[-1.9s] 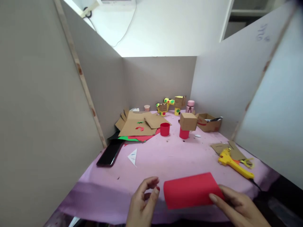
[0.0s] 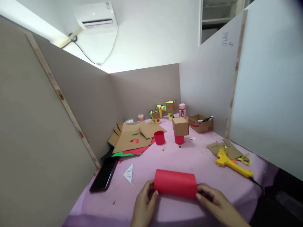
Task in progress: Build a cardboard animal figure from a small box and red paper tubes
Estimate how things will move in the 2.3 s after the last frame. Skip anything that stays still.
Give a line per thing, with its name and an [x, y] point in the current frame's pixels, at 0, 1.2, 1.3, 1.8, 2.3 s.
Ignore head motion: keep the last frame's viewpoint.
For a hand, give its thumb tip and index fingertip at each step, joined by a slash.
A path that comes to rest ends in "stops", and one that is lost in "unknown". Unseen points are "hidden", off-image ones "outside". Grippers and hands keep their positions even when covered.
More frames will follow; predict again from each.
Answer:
long red paper tube: [176, 183] [183, 198] [181, 200] [178, 199] [182, 200]
left hand: [157, 187]/[159, 181] [172, 203]/[175, 197] [175, 205]/[175, 198] [175, 206]/[174, 199] [172, 205]/[175, 202]
right hand: [195, 192]/[190, 193] [201, 198]/[194, 201] [200, 202]/[194, 206] [198, 203]/[191, 211] [204, 200]/[197, 209]

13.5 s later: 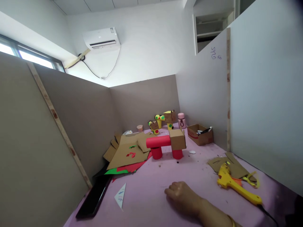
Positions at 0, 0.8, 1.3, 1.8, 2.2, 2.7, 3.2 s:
long red paper tube: [159, 141] [159, 141] [158, 141] [152, 159] [180, 204] [181, 217] outside
left hand: [181, 209]/[186, 203] [147, 152]/[162, 155] [148, 140]/[148, 139] [137, 156]/[140, 156] [159, 204]/[164, 205] [161, 225]/[165, 210] [159, 224]/[164, 217]
right hand: [170, 196]/[170, 197] [172, 187]/[168, 191] [172, 188]/[167, 190] [177, 179]/[173, 175] [208, 215]/[205, 195] [203, 207]/[204, 217] [198, 221]/[198, 225]

